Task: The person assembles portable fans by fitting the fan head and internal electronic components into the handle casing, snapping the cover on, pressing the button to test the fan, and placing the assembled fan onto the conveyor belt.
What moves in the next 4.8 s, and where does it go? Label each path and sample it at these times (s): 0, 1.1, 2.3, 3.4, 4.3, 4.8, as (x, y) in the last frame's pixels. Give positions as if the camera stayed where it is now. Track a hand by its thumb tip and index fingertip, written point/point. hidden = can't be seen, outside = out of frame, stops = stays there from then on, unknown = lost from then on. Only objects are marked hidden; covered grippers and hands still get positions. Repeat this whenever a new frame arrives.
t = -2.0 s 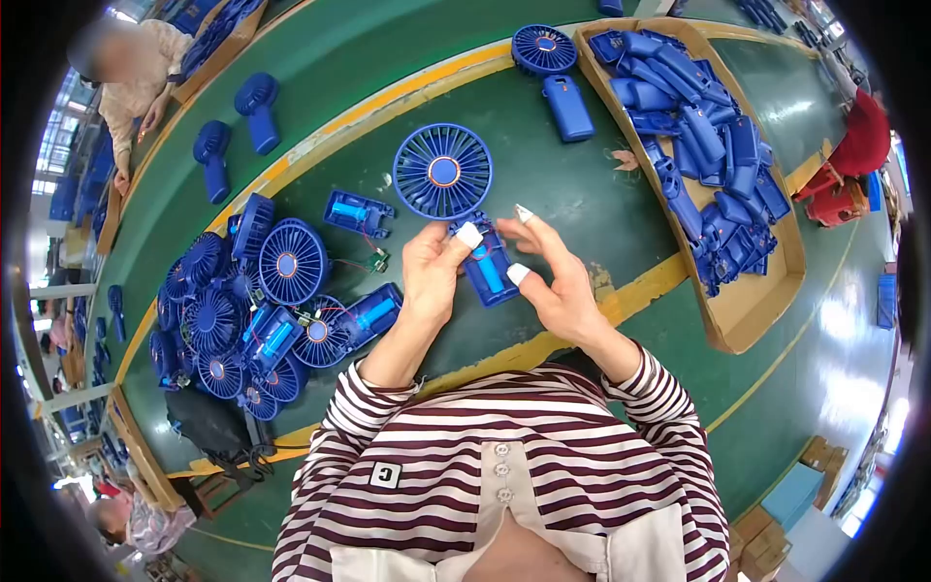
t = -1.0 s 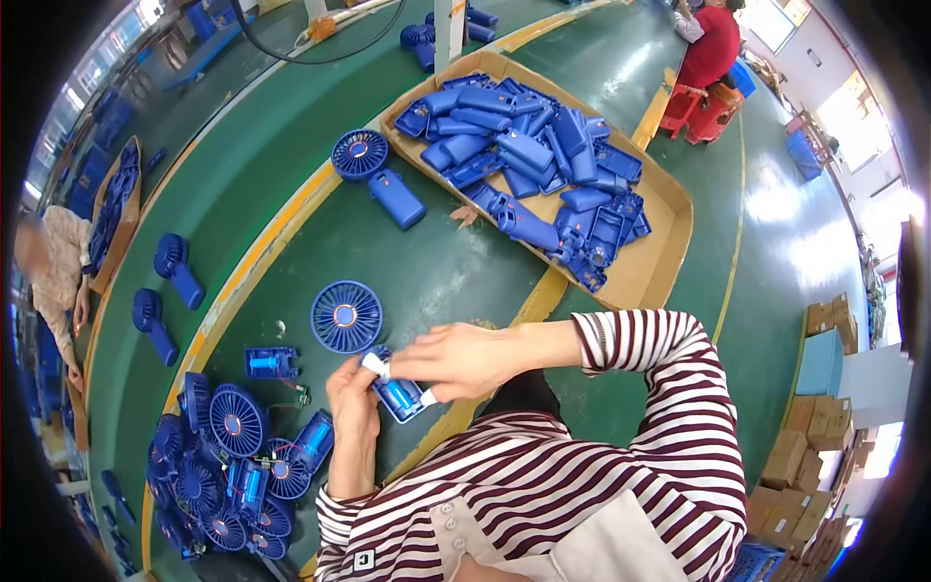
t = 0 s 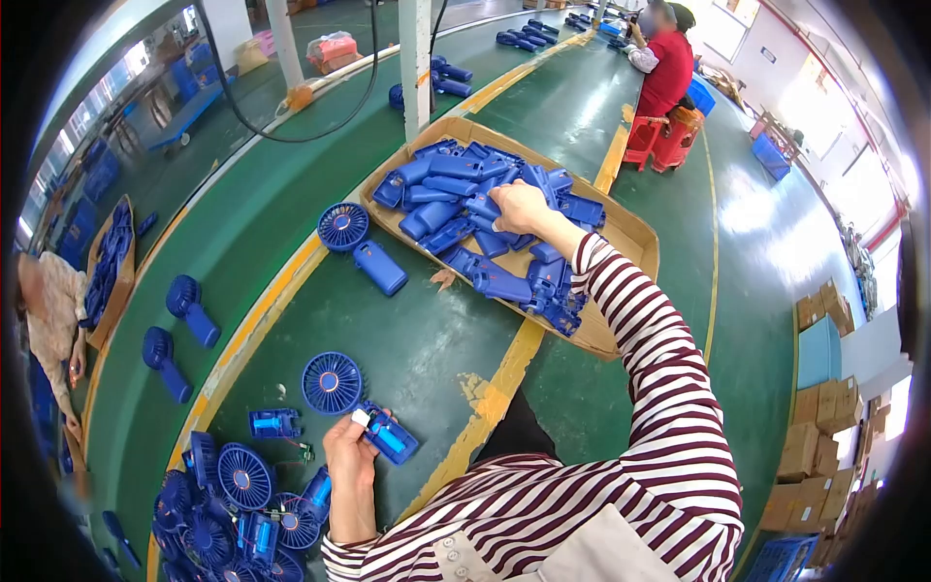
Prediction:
blue handle cover: (502, 208) (409, 399) (375, 430) (383, 431) (383, 424) (382, 422)
left hand: (363, 416)/(372, 409) (366, 412)/(378, 404) (338, 408)/(368, 401) (362, 407)/(377, 406) stops
right hand: (499, 227)/(500, 204) (416, 420)/(412, 375) (390, 448)/(373, 405) (390, 449)/(378, 414) (383, 431)/(388, 425) (377, 431)/(374, 420)

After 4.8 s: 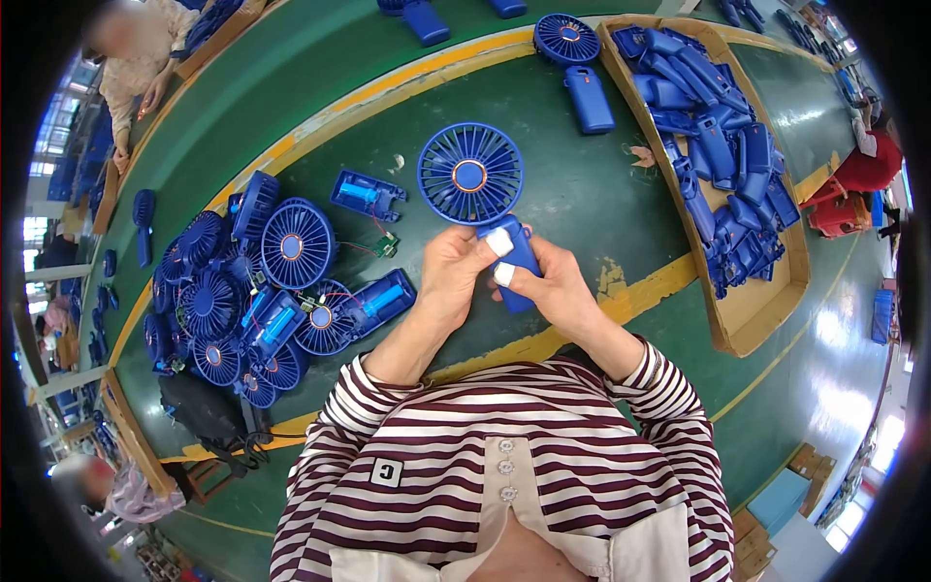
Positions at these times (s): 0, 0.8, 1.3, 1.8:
blue handheld fan: (490, 217) (476, 196) (370, 21) (354, 21)
blue handle cover: (514, 263) (508, 237) (392, 29) (373, 32)
left hand: (501, 233)/(510, 225) (488, 223)/(504, 192) (505, 222)/(514, 223) (508, 222)/(510, 222)
right hand: (500, 270)/(499, 254) (503, 266)/(513, 239) (411, 44)/(411, 25) (381, 76)/(392, 37)

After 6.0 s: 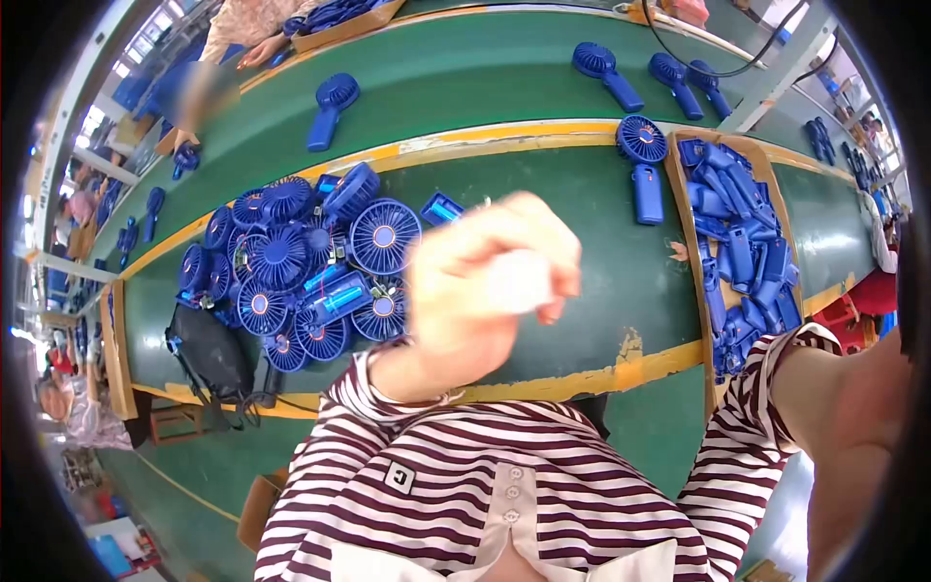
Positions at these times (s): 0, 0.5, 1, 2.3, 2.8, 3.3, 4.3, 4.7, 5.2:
round blue fan head: (386, 237) (386, 237) (359, 239) (633, 253) (578, 263) (578, 258) (616, 292) (618, 308) (551, 221)
blue handle casing with battery: hidden (413, 313) (413, 313) (537, 309) (541, 327) (540, 322) (533, 351) (531, 359) (544, 302)
small green circuit board: hidden hidden hidden (580, 311) (588, 314) (588, 318) (544, 326) (532, 341) (536, 303)
left hand: (529, 298)/(549, 289) (590, 351)/(593, 336) (595, 350)/(603, 315) (543, 326)/(534, 298) (556, 322)/(564, 306) (564, 299)/(561, 301) (564, 319)/(565, 334) (565, 348)/(562, 352) (539, 260)/(559, 270)

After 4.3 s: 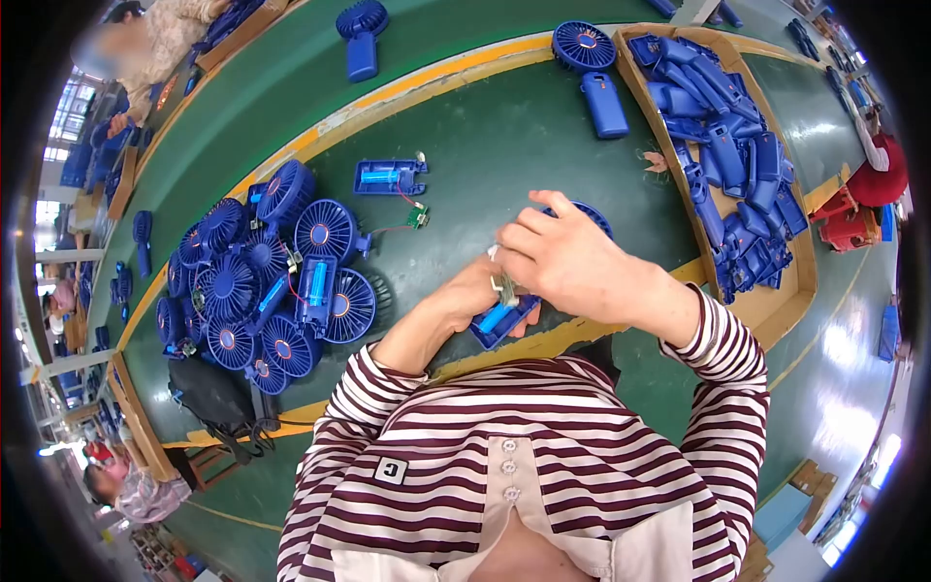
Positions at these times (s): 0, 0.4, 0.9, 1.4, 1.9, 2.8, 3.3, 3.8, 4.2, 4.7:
round blue fan head: (588, 226) (592, 245) (487, 161) (490, 166) (491, 190) (485, 195) (485, 200) (489, 201) (491, 203) (498, 201)
blue handle casing with battery: (503, 317) (502, 328) (501, 260) (507, 265) (500, 286) (494, 291) (491, 297) (496, 298) (498, 298) (504, 296)
small green circuit board: (505, 290) (493, 312) (491, 264) (500, 253) (495, 258) (499, 252) hidden hidden hidden hidden
left hand: (531, 272)/(537, 288) (538, 306)/(537, 311) (484, 212)/(511, 217) (486, 218)/(510, 217) (480, 230)/(502, 233) (479, 231)/(499, 244) (485, 249)/(503, 254) (501, 261)/(510, 264) stops
right hand: (533, 284)/(511, 257) (520, 311)/(506, 298) (522, 269)/(517, 258) (525, 260)/(522, 249) (531, 265)/(519, 251) (531, 262)/(518, 248) (522, 278)/(516, 265) (524, 283)/(519, 267) (526, 273)/(523, 266) (529, 270)/(530, 266)

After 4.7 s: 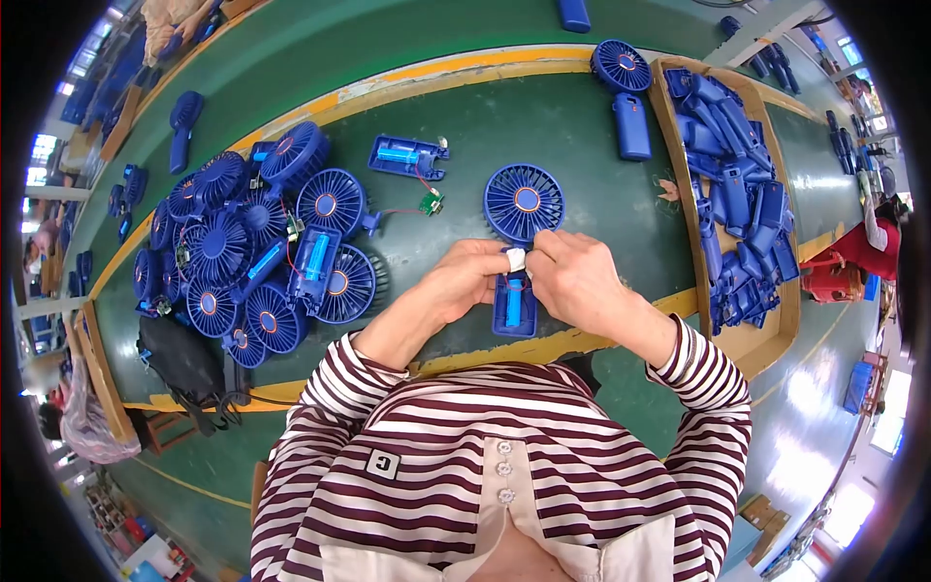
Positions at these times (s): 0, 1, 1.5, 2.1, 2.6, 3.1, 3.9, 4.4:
round blue fan head: (524, 202) (509, 189) (510, 195) (501, 193) (501, 192) (496, 190) (496, 190) (489, 181)
blue handle casing with battery: (515, 298) (521, 286) (519, 290) (522, 283) (525, 283) (518, 278) (519, 283) (521, 274)
blue handle cover: hidden hidden hidden (730, 192) (728, 199) (527, 272) (524, 279) (521, 271)
left hand: (516, 257)/(526, 260) (517, 254)/(520, 244) (512, 251)/(525, 251) (513, 251)/(526, 246) (513, 250)/(525, 245) (491, 218)/(520, 237) (513, 234)/(527, 242) (511, 233)/(524, 236)
right hand: (542, 276)/(545, 272) (553, 266)/(561, 233) (741, 200)/(744, 195) (734, 213)/(747, 177) (717, 220)/(741, 189) (529, 299)/(548, 248) (516, 305)/(540, 253) (528, 282)/(552, 254)

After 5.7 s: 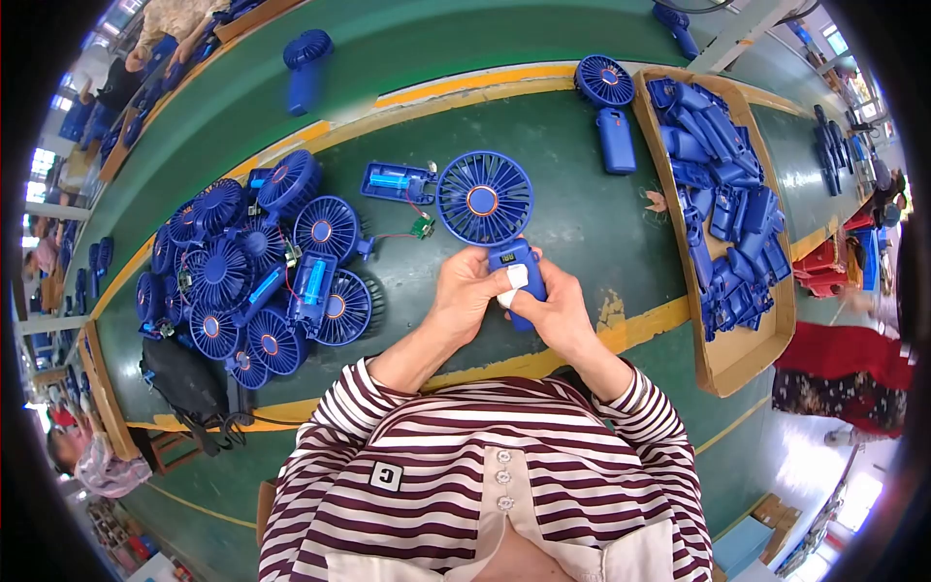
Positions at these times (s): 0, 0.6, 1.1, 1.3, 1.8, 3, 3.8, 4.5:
round blue fan head: (484, 198) (473, 68) (479, 14) (497, 3) stops
blue handle casing with battery: (519, 287) (515, 124) (492, 41) (521, 35) stops
blue handle cover: (519, 284) (515, 124) (492, 41) (521, 35) stops
blue handle casing with battery: (397, 182) (397, 182) (397, 182) (397, 182) (529, 187) (579, 291) (543, 302) (500, 291)
round blue fan head: (326, 230) (326, 230) (326, 230) (326, 230) (427, 221) (650, 170) (676, 161) (547, 202)
left hand: (517, 270)/(520, 244) (494, 233)/(504, 236) (516, 240)/(500, 259) (517, 247)/(503, 262) (524, 322)/(530, 308) (580, 293)/(562, 233) (565, 276)/(574, 265) (527, 289)/(520, 264)
right hand: (512, 295)/(510, 278) (495, 117)/(501, 102) (438, 47)/(447, 15) (376, 147)/(373, 134) (508, 239)/(512, 234) (668, 197)/(651, 177) (694, 202)/(665, 178) (563, 229)/(562, 200)

